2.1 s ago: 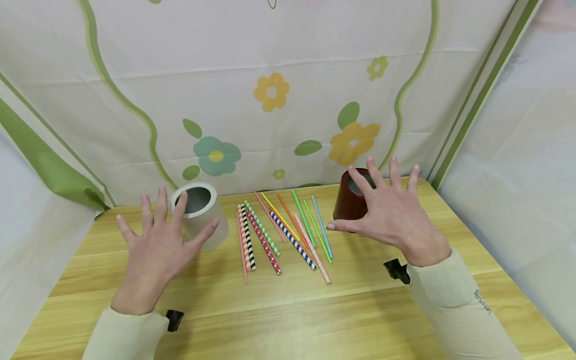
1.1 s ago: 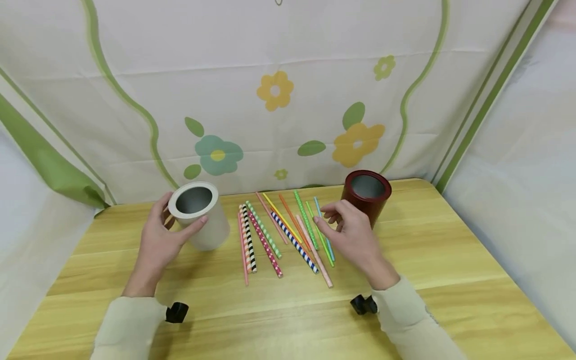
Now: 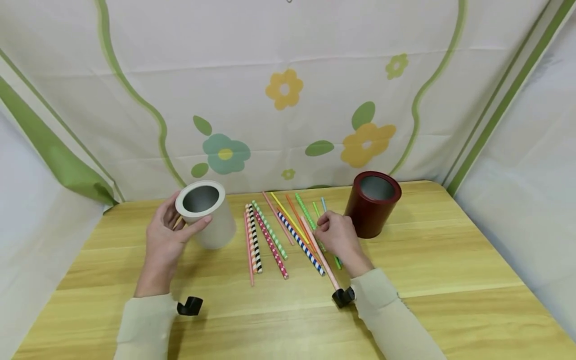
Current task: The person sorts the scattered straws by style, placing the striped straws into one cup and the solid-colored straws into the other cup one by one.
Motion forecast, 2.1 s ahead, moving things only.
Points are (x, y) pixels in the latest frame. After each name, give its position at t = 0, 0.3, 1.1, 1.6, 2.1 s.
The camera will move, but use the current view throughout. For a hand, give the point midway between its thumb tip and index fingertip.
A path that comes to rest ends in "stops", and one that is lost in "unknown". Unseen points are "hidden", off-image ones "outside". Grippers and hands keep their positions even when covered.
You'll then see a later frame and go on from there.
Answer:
green polka-dot straw: (310, 217) (307, 219) (309, 220) (304, 206) (284, 178)
right hand: (317, 230) (317, 231) (316, 233) (311, 224) (278, 202)

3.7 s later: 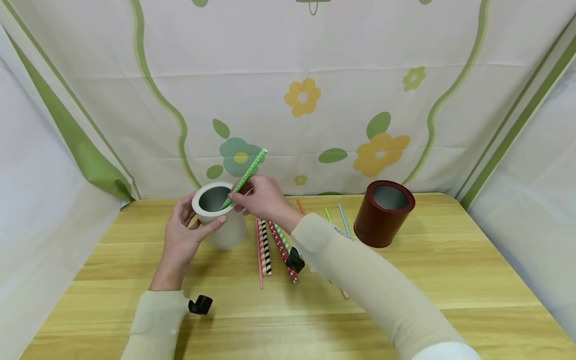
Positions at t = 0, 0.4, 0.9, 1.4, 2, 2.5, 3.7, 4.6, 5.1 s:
green polka-dot straw: (244, 179) (242, 180) (239, 183) (236, 186) (232, 192) (227, 189) stops
pale pink patterned straw: (345, 294) (345, 294) (345, 294) (345, 294) (345, 294) (345, 294) (329, 259) stops
right hand: (228, 197) (227, 197) (226, 194) (226, 194) (239, 187) (284, 200) (321, 237) stops

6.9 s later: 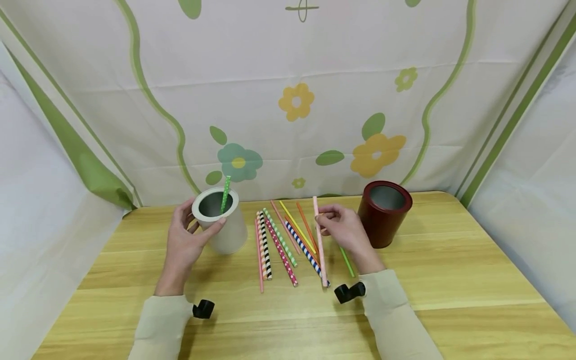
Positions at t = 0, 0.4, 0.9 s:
pale pink patterned straw: (320, 241) (317, 233) (297, 196)
right hand: (318, 215) (317, 206) (302, 173)

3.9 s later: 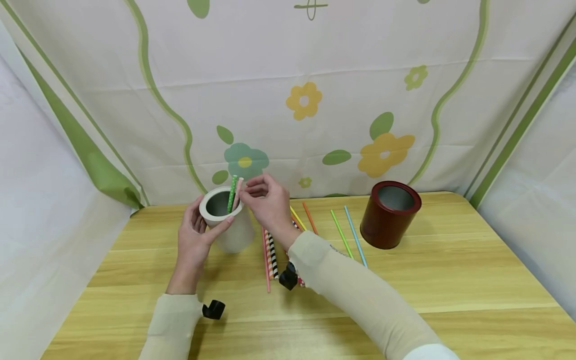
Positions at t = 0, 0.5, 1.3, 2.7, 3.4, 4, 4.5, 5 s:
blue and white striped straw: hidden hidden (313, 252) (308, 258) (310, 258) (309, 256) (310, 249) (310, 235)
right hand: (241, 189) (255, 190) (296, 218) (297, 242) (298, 243) (298, 239) (303, 228) (308, 214)

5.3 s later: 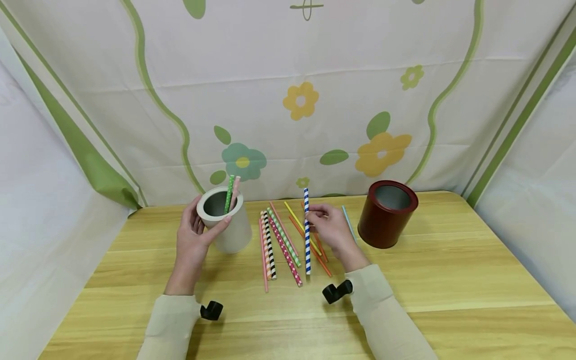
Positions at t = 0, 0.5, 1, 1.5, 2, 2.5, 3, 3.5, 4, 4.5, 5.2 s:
blue and white striped straw: (307, 231) (305, 226) (303, 215) (290, 182) (263, 170) (245, 184) (237, 189) (236, 190) (229, 199) (234, 193) (234, 193)
right hand: (306, 212) (308, 208) (309, 199) (297, 173) (269, 163) (247, 181) (236, 191) (234, 193) (231, 196) (241, 198) (284, 214)

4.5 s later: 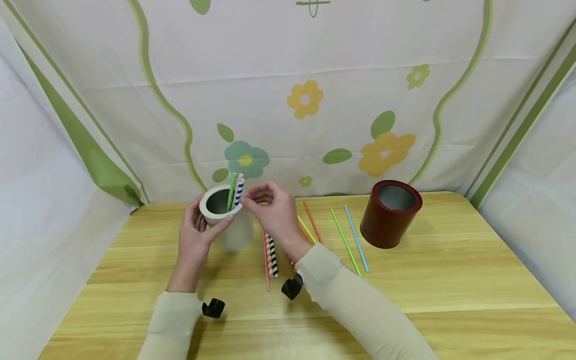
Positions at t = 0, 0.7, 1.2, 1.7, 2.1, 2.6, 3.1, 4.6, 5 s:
light green and white striped straw: (286, 236) (286, 236) (282, 228) (281, 228) (281, 228) (281, 230) (282, 232) (285, 220) (285, 204)
right hand: (244, 196) (286, 213) (280, 227) (279, 228) (279, 229) (280, 233) (279, 235) (282, 212) (284, 201)

